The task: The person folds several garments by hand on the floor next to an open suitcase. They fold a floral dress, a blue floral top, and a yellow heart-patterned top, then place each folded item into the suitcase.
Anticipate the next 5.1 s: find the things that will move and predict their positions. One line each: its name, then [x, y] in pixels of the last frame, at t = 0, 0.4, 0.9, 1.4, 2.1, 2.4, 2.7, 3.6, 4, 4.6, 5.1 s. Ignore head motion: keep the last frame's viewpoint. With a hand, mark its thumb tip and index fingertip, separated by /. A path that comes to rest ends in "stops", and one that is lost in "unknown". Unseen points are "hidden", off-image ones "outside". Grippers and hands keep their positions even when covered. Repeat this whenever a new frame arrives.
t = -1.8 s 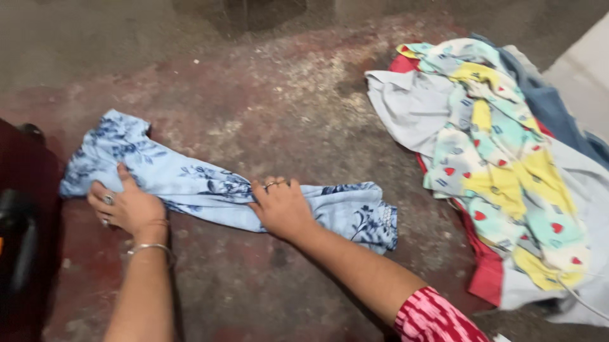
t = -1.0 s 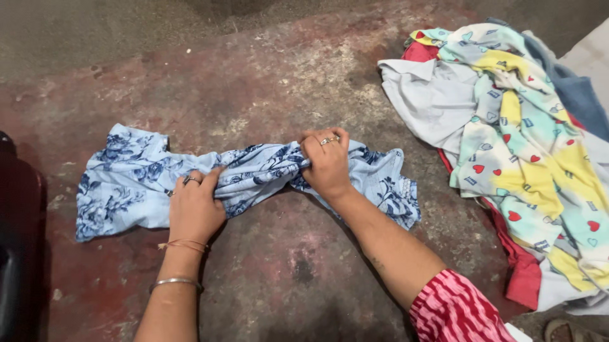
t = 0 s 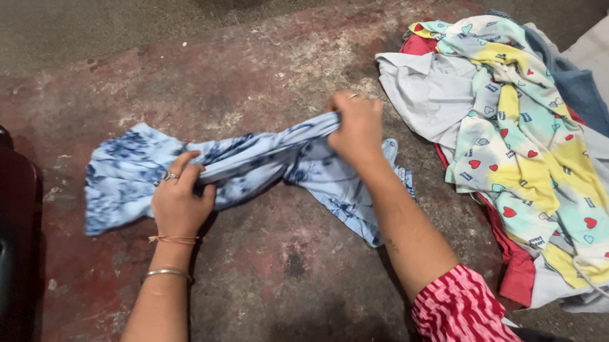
light blue floral top: [255, 166] [261, 149] [248, 157] [242, 171] [190, 60] [217, 130] [223, 157] [231, 186] [238, 178] [227, 182] [233, 180]
left hand: [205, 182]/[200, 171] [162, 176]/[156, 168] [188, 181]/[173, 170] [156, 204]/[152, 196] outside [92, 222]/[73, 217] [107, 273]/[96, 254] [245, 195]/[228, 170] [242, 194]/[221, 167] [206, 124]/[203, 122] [195, 92]/[186, 91]
right hand: [333, 123]/[333, 115] [375, 98]/[380, 87] [316, 173]/[315, 138] [320, 173]/[314, 157] [382, 50]/[386, 30] [370, 143]/[365, 125] [390, 170]/[382, 161] [264, 203]/[267, 169] [339, 138]/[346, 118] [319, 83]/[319, 68] [327, 60]/[327, 61]

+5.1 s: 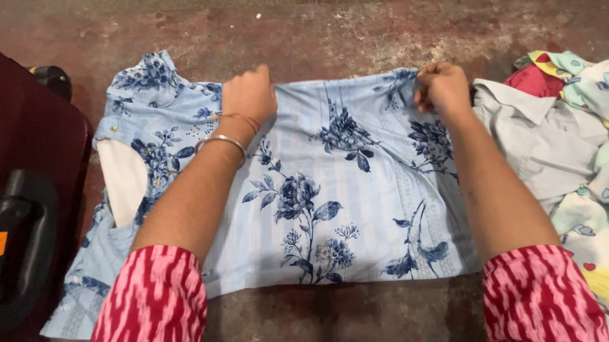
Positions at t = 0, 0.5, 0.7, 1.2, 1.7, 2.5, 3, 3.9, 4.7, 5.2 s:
light blue floral top: [285, 181] [287, 170] [295, 164] [293, 176] [300, 190] [295, 193] [301, 183] [295, 190] [300, 189] [304, 191]
left hand: [271, 84]/[262, 80] [325, 148]/[322, 120] [326, 169]/[318, 143] [196, 206]/[170, 178] [170, 229]/[138, 209] [159, 220]/[159, 199] [207, 186]/[206, 177] [209, 196]/[211, 174] [210, 224]/[197, 191] [318, 270]/[317, 240]
right hand: [420, 74]/[419, 75] [343, 151]/[347, 121] [330, 173]/[336, 144] [410, 186]/[426, 157] [414, 187]/[440, 154] [298, 214]/[314, 178] [301, 211]/[318, 175] [304, 209]/[322, 175] [397, 198]/[411, 164] [330, 264]/[337, 250]

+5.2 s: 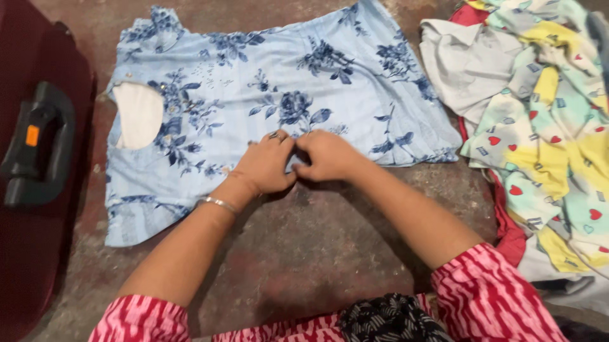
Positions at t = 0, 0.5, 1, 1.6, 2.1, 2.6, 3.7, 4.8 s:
light blue floral top: [276, 103] [275, 106] [277, 93] [270, 102] [281, 196] [272, 120] [275, 117] [279, 118]
left hand: [292, 173]/[290, 149] [286, 169]/[283, 153] [222, 140]/[224, 140] [156, 163]/[163, 150] [86, 157]/[98, 142] [242, 110]/[237, 90] [186, 131]/[158, 108] [273, 92]/[255, 65]
right hand: [302, 166]/[307, 155] [308, 161]/[299, 148] [335, 129]/[326, 118] [420, 116]/[409, 110] [497, 95]/[472, 74] [313, 108]/[322, 84] [357, 111]/[375, 85] [339, 59]/[340, 41]

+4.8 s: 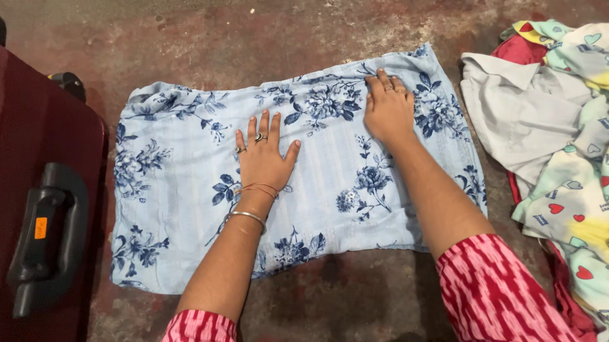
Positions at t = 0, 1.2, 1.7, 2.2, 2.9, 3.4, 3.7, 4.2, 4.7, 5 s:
light blue floral top: [304, 169] [303, 176] [293, 193] [298, 196] [299, 189] [298, 186] [297, 187] [352, 178] stops
left hand: [297, 145]/[276, 116] [167, 115]/[169, 110] [122, 184]/[128, 185] [194, 178]/[196, 177] [325, 167]/[315, 139] [326, 168]/[317, 138] [327, 169]/[316, 138] [249, 173]/[221, 148] [237, 176]/[214, 151] [203, 174]/[204, 160]
right hand: [369, 98]/[370, 78] [403, 92]/[406, 81] [449, 135]/[447, 130] [449, 132]/[449, 117] [360, 145]/[377, 115] [406, 122]/[427, 106] [415, 123]/[427, 119] [395, 124]/[420, 89] [267, 192]/[271, 156] [270, 186]/[275, 158]

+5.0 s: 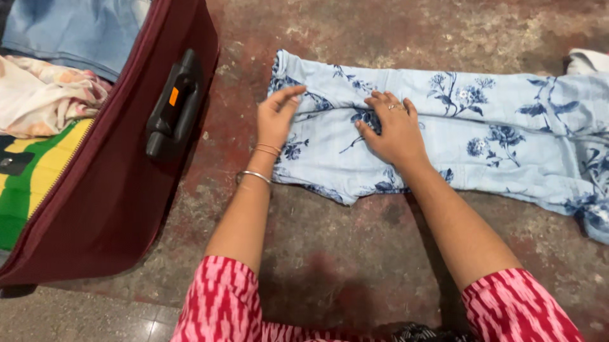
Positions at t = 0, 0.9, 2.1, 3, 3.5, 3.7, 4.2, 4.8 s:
light blue floral top: [438, 133] [434, 126] [430, 119] [444, 125] [441, 126] [438, 123] [427, 110] [431, 111]
left hand: [298, 102]/[302, 89] [277, 98]/[289, 77] [286, 102]/[294, 93] [326, 144]/[324, 83] [307, 116]/[319, 103] [300, 117]/[314, 103] [292, 106]/[302, 89] [328, 132]/[319, 95]
right hand: [358, 125]/[368, 101] [339, 162]/[330, 149] [365, 119]/[373, 113] [369, 116]/[377, 118] [374, 126]/[391, 120] [379, 125]/[382, 118] [385, 73]/[397, 63] [448, 156]/[442, 130]

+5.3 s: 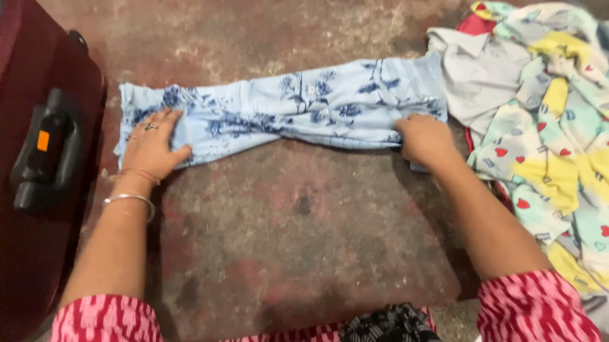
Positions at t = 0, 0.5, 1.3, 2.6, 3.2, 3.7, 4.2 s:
left hand: [190, 147]/[181, 112] [321, 132]/[317, 109] [329, 94]/[335, 85] [349, 109]/[346, 78] [351, 108]/[347, 78] [349, 110]/[345, 80] [348, 110]/[353, 79]
right hand: [410, 147]/[400, 132] [457, 89]/[451, 85] [437, 74]/[439, 66] [420, 95]/[449, 88] [412, 92]/[443, 86] [410, 98]/[429, 101] [427, 83]/[446, 75]

